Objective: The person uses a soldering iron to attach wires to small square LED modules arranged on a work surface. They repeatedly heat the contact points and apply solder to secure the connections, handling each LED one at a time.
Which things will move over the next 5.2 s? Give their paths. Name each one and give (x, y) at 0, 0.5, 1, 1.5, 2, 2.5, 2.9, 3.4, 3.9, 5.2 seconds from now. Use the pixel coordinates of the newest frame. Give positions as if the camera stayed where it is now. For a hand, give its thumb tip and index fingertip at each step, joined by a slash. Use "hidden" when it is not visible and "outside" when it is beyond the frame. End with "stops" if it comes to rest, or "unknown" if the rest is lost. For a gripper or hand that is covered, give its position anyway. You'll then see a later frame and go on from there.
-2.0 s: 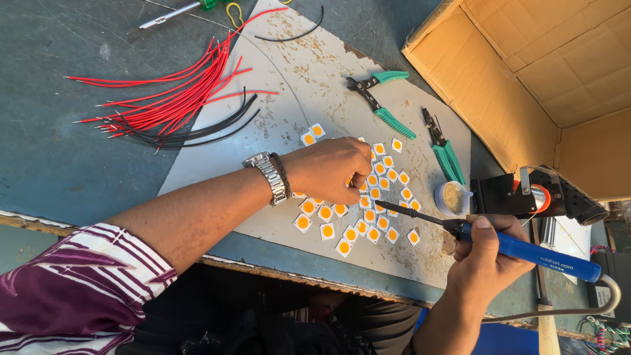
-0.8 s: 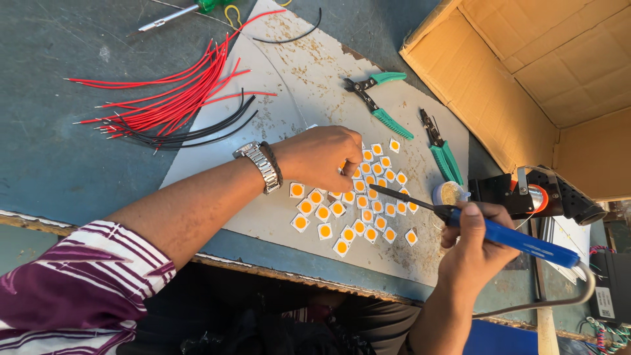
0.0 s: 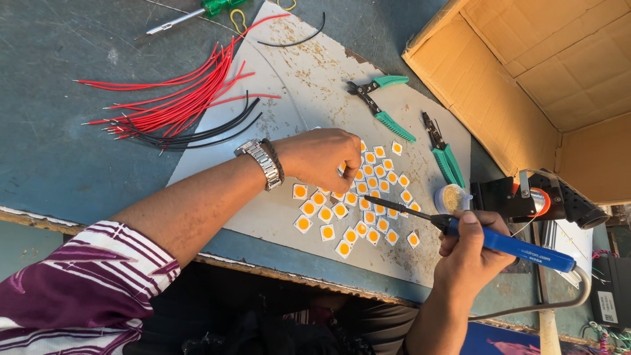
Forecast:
blue soldering iron: (467, 230) (460, 227) (458, 226) (463, 227) (463, 228) (461, 232) (469, 222) (457, 219) (484, 250) (475, 254)
left hand: (341, 186)/(337, 182) (341, 188)/(337, 183) (339, 186)/(335, 181) (344, 185)/(342, 178) (348, 186)/(343, 177) (348, 182)/(343, 175) (348, 181)/(343, 172) (345, 182)/(341, 173) (343, 183)/(339, 174) (331, 181)/(330, 170)
right hand: (471, 215)/(459, 222) (460, 211)/(451, 218) (457, 210)/(449, 216) (464, 211)/(459, 219) (463, 213)/(457, 221) (454, 213)/(449, 218) (465, 205)/(462, 211) (446, 200)/(444, 203) (485, 233)/(477, 238) (470, 244)/(474, 230)

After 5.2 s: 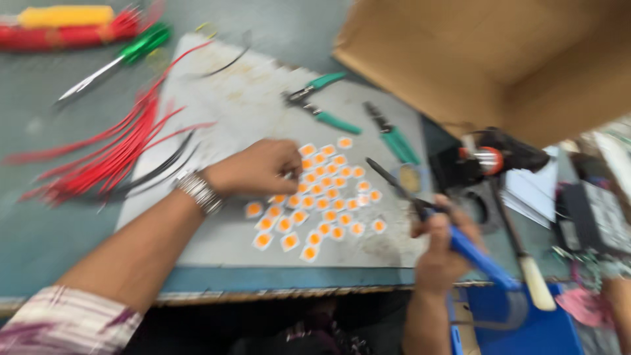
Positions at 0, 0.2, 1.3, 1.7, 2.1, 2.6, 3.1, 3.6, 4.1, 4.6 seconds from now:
blue soldering iron: (444, 225) (401, 215) (378, 208) stops
thin piece of solder wire: hidden hidden hidden (199, 129) (189, 124) (184, 124) (188, 125) (193, 130) (197, 138) (195, 140)
left hand: (295, 189)/(293, 178) (278, 189)/(278, 177) (271, 167)/(255, 168) (276, 166)/(253, 175) (265, 162)/(242, 170) (256, 153)/(249, 155) (262, 154)/(258, 145) (262, 160)/(262, 150) (260, 166)/(265, 156) (257, 170)/(262, 159)
right hand: (436, 217)/(438, 203) (390, 219)/(402, 203) (359, 211)/(369, 198) stops

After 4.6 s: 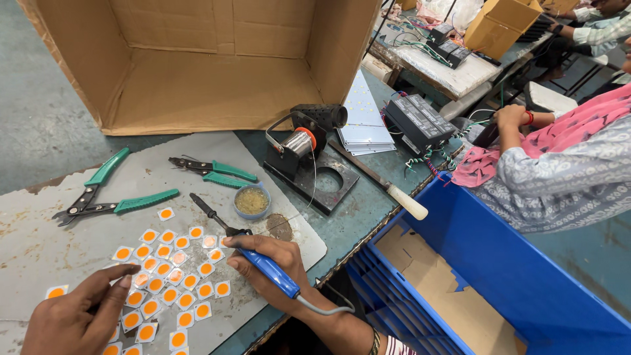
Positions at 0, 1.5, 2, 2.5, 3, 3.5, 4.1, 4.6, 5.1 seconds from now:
blue soldering iron: (244, 246) (243, 244) (244, 243) (243, 244) (243, 244) (249, 243) (297, 220) (332, 211) (315, 215)
thin piece of solder wire: (12, 320) (14, 316) (6, 315) (7, 314) (4, 314) outside outside outside outside
left hand: (124, 287)/(126, 270) (132, 286)/(135, 271) (137, 281)/(135, 270) (130, 283)/(134, 269) (135, 282)/(139, 270) (136, 282)/(127, 275) (192, 282)/(184, 283) (207, 278)/(198, 281) (210, 276)/(204, 275)
right hand: (227, 263)/(228, 243) (227, 261)/(227, 238) (228, 261)/(229, 239) (228, 261)/(229, 241) (228, 262)/(228, 241) (235, 260)/(236, 236) (293, 229)/(296, 198) (332, 205)/(331, 208) (307, 209)/(308, 217)

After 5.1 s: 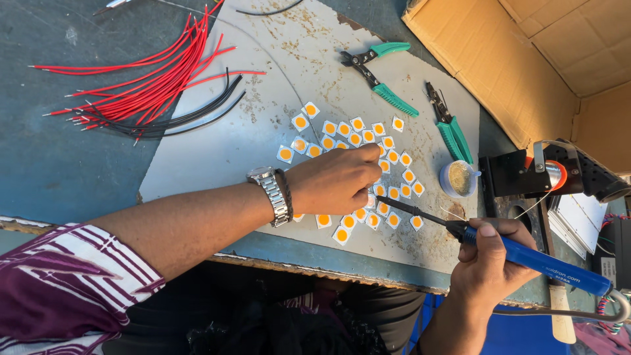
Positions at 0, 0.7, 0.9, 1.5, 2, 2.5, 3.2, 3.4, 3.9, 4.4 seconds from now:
blue soldering iron: (488, 240) (495, 239) (493, 238) (504, 245) (493, 246) (504, 244) (479, 232) (502, 240) (521, 281) (504, 273)
thin piece of solder wire: (268, 51) (270, 55) (270, 55) (276, 51) (279, 53) (277, 50) (277, 49) (274, 47) (284, 66) (285, 67)
left hand: (361, 192)/(357, 187) (361, 192)/(359, 186) (361, 192)/(362, 186) (362, 198)/(357, 197) (363, 198)/(361, 197) (357, 189)/(352, 187) (357, 186)/(351, 187) (364, 179)/(353, 176) (366, 224)/(360, 223) (360, 224)/(356, 222)
right hand: (488, 229)/(477, 233) (495, 227)/(481, 229) (492, 226)/(481, 229) (503, 236)/(494, 240) (490, 237)/(481, 241) (505, 233)/(492, 236) (478, 220)/(469, 221) (503, 230)/(494, 230) (530, 271)/(518, 278) (501, 264)/(493, 266)

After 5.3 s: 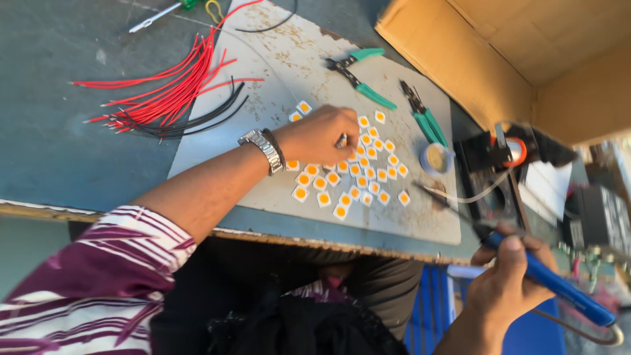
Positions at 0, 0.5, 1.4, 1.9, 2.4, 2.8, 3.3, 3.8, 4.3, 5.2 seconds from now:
blue soldering iron: (503, 247) (579, 282) (470, 192) (401, 160) (451, 176) (501, 161) (449, 153) (446, 157) (443, 156) (436, 156)
thin piece of solder wire: (261, 54) (230, 45) (198, 37) (235, 65) (229, 20) (245, 29) (253, 38) stops
left hand: (350, 152)/(346, 149) (355, 142)/(355, 137) (337, 167)/(331, 164) (359, 168)/(352, 172) (319, 132)/(315, 131) (308, 140)/(300, 138) (322, 148)/(314, 146) (322, 149)/(319, 148) (316, 151)/(316, 151) (322, 147)/(314, 147)
right hand: (515, 243)/(515, 238) (572, 307)/(579, 286) (463, 205)/(468, 191) (364, 173)/(392, 159) (414, 190)/(442, 179) (511, 185)/(513, 167) (444, 142)/(439, 145) (438, 147)/(433, 150) (436, 147)/(430, 147) (433, 144)/(426, 149)

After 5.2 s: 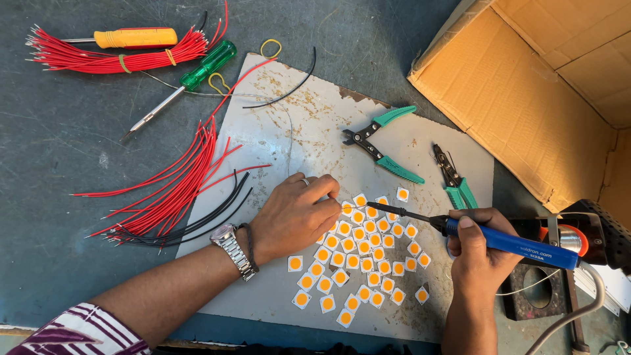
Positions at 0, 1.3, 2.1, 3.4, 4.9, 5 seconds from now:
blue soldering iron: (469, 232) (461, 224) (471, 229) (480, 233) (487, 238) (487, 238)
thin piece of solder wire: (268, 98) (269, 93) (268, 94) (272, 97) (258, 121) (261, 124)
left hand: (336, 217)/(327, 217) (330, 206)/(321, 204) (334, 207)/(322, 206) (338, 215)/(329, 211) (355, 224)/(350, 221) (358, 226)/(353, 223)
right hand: (467, 218)/(459, 219) (461, 212)/(453, 209) (468, 217)/(461, 214) (480, 223)/(470, 222) stops

